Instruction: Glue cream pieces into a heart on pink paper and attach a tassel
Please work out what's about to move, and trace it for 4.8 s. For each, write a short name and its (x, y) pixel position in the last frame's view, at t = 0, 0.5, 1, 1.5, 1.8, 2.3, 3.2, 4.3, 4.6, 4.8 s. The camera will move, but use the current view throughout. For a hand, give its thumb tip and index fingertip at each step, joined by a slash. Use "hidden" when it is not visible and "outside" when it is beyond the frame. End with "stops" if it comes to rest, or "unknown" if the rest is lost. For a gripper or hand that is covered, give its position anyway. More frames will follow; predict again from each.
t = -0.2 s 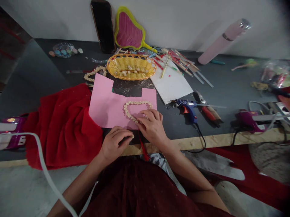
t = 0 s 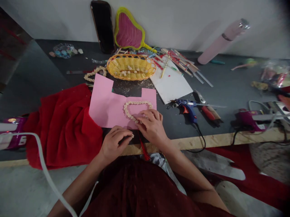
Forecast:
red tassel: (144, 149) (144, 149) (141, 140) (144, 154) (142, 144) (142, 143) (139, 138) hidden hidden hidden
small cream bead piece: (133, 136) (133, 133) (133, 135) (131, 134) (133, 134) (138, 135) (138, 132) (139, 134) stops
left hand: (130, 138)/(134, 135) (130, 136)/(133, 131) (133, 136)/(132, 130) (129, 135)/(129, 132) (134, 136)/(133, 131) (138, 137)/(137, 132) (137, 134)/(135, 130) (139, 137)/(137, 131) (139, 138)/(138, 133) (139, 139)/(139, 133)
right hand: (138, 123)/(136, 120) (147, 135)/(143, 132) (139, 139)/(144, 137) (141, 133)/(142, 135) (145, 141)/(145, 144) (143, 141)/(140, 135) (142, 144)/(140, 142) (143, 139)/(142, 142) stops

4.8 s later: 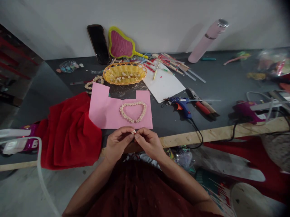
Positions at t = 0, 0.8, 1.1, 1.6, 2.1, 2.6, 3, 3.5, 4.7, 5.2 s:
right hand: (135, 135)/(136, 139) (135, 136)/(135, 140) (134, 136)/(134, 137) (135, 136)/(132, 132) (136, 136)/(133, 134) (137, 136)/(134, 134) (136, 137)/(134, 134) (134, 137)/(133, 134) (137, 134)/(135, 134) (139, 133)/(137, 135)

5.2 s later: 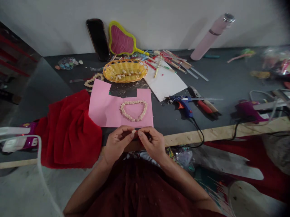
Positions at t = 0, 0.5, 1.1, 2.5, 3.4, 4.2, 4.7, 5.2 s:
left hand: (134, 135)/(133, 130) (132, 135)/(135, 132) (132, 134)/(131, 130) (133, 134)/(131, 131) (135, 132)/(131, 130) (133, 130)/(130, 129) (130, 130)/(127, 125) (129, 130)/(127, 126)
right hand: (140, 132)/(138, 134) (137, 135)/(135, 135) (137, 137)/(134, 135) (137, 136)/(136, 134) (138, 134)/(137, 133) (134, 138)/(136, 132) (141, 135)/(137, 130) (133, 130)/(131, 129)

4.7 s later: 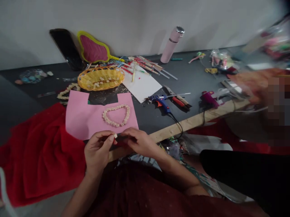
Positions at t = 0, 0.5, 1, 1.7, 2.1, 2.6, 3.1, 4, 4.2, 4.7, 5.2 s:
left hand: (113, 137)/(110, 133) (113, 137)/(111, 134) (114, 137)/(113, 133) (115, 138)/(110, 129) (117, 138)/(112, 129) (119, 137)/(118, 129) (119, 136)/(121, 134) stops
right hand: (126, 140)/(121, 135) (117, 137)/(115, 136) (118, 136)/(116, 135) (121, 136)/(116, 137) (122, 134)/(117, 135) (122, 134)/(118, 134) (123, 135)/(118, 136) (124, 137)/(120, 137) stops

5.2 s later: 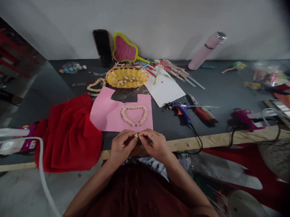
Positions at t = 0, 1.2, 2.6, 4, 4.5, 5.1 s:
small cream bead piece: (136, 136) (137, 137) (126, 128) (130, 127) (131, 129) (132, 128)
blue hot glue gun: (181, 109) (181, 109) (181, 109) (178, 113) (162, 131) (160, 131)
left hand: (136, 137)/(138, 135) (136, 139)/(139, 138) (127, 130)/(127, 128) (130, 130)/(130, 128) (131, 131)/(131, 129) (133, 131)/(133, 128)
right hand: (142, 137)/(138, 138) (140, 138)/(137, 135) (166, 111)/(162, 108) (175, 122)/(171, 121) (162, 140)/(159, 144) (159, 140)/(155, 143)

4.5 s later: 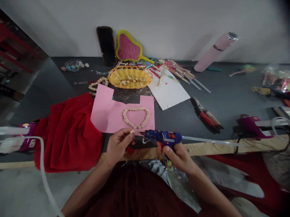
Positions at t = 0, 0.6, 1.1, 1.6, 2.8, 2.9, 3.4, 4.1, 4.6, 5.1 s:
blue hot glue gun: (166, 138) (164, 138) (163, 139) (165, 140) (164, 141) (163, 141) (163, 142) stops
right hand: (165, 147)/(161, 150) (162, 146)/(157, 148) (162, 148)/(158, 148) (164, 149)/(158, 149) (162, 150)/(158, 150) (162, 149)/(158, 149) (162, 150)/(157, 149) stops

